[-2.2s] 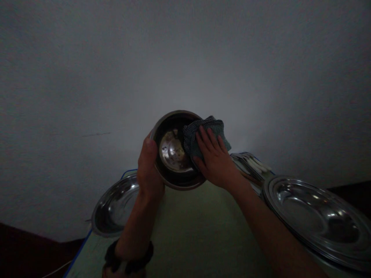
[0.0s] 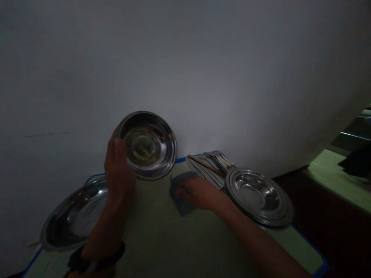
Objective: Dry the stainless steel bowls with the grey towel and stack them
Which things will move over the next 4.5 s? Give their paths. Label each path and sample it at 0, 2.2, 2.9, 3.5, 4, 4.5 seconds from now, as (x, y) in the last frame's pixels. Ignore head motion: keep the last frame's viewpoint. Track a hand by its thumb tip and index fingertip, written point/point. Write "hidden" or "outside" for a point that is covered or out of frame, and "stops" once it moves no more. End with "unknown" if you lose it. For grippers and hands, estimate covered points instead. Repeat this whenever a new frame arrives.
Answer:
small stainless steel bowl: (145, 145) (238, 182) (250, 189) stops
grey towel: (183, 192) (190, 187) (190, 187) (190, 187) (184, 196) (191, 191)
wide shallow stainless steel bowl: (80, 213) (80, 213) (80, 213) (80, 213) (91, 211) (102, 197)
left hand: (121, 138)/(125, 127) (214, 171)/(218, 177) (214, 191)/(210, 186) (116, 221)/(116, 222) (136, 215)/(124, 205) (112, 216)/(114, 218)
right hand: (180, 189)/(181, 188) (241, 169)/(238, 168) (228, 169)/(224, 161) (165, 195)/(166, 192) (161, 200)/(164, 193) unknown

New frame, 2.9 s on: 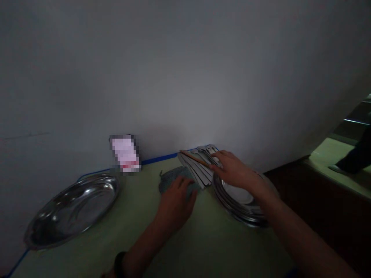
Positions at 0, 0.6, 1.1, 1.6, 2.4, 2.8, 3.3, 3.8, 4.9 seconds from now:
grey towel: (175, 182) (175, 182) (166, 195) (175, 189) (186, 181) (186, 184) (187, 186) (161, 158) (159, 166)
wide shallow stainless steel bowl: (75, 208) (75, 208) (76, 212) (82, 200) (159, 197) (164, 208) (156, 222) (150, 229) hidden
left hand: (195, 189)/(194, 184) (100, 220)/(98, 221) (118, 215)/(109, 204) (88, 218)/(94, 219) (154, 225)/(160, 199) (144, 200)/(142, 180) (137, 197)/(144, 186) (130, 199)/(130, 201) unknown
right hand: (211, 167)/(210, 159) (152, 193)/(154, 189) (146, 199)/(151, 191) unknown

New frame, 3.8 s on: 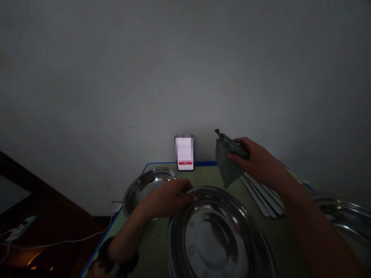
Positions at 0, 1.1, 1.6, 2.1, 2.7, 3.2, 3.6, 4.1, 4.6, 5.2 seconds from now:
grey towel: (230, 158) (231, 167) (231, 176) (224, 170) (235, 164) (196, 176) (171, 198) (191, 169) (202, 170) (213, 171)
wide shallow stainless steel bowl: (219, 241) hidden (210, 249) (211, 256) (230, 248) stops
right hand: (230, 156)/(228, 148) (234, 149)/(234, 165) (229, 157)/(225, 163) (234, 139)/(231, 140) (239, 135)/(231, 136) (229, 169)/(211, 167) (204, 160)/(197, 173) (210, 158)/(210, 142) (219, 164)/(214, 144) (228, 155)/(228, 151)

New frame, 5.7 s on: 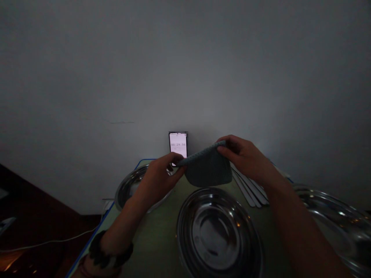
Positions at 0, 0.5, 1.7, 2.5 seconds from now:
grey towel: (206, 166) (206, 175) (200, 191) (220, 143)
wide shallow stainless steel bowl: (219, 233) (219, 233) (217, 233) (197, 170)
left hand: (185, 167)/(185, 164) (190, 186)/(192, 180) (189, 197)/(184, 196) (197, 146)/(204, 137)
right hand: (218, 149)/(215, 148) (226, 169)/(219, 169) (209, 192)/(202, 189) (214, 147)/(214, 142)

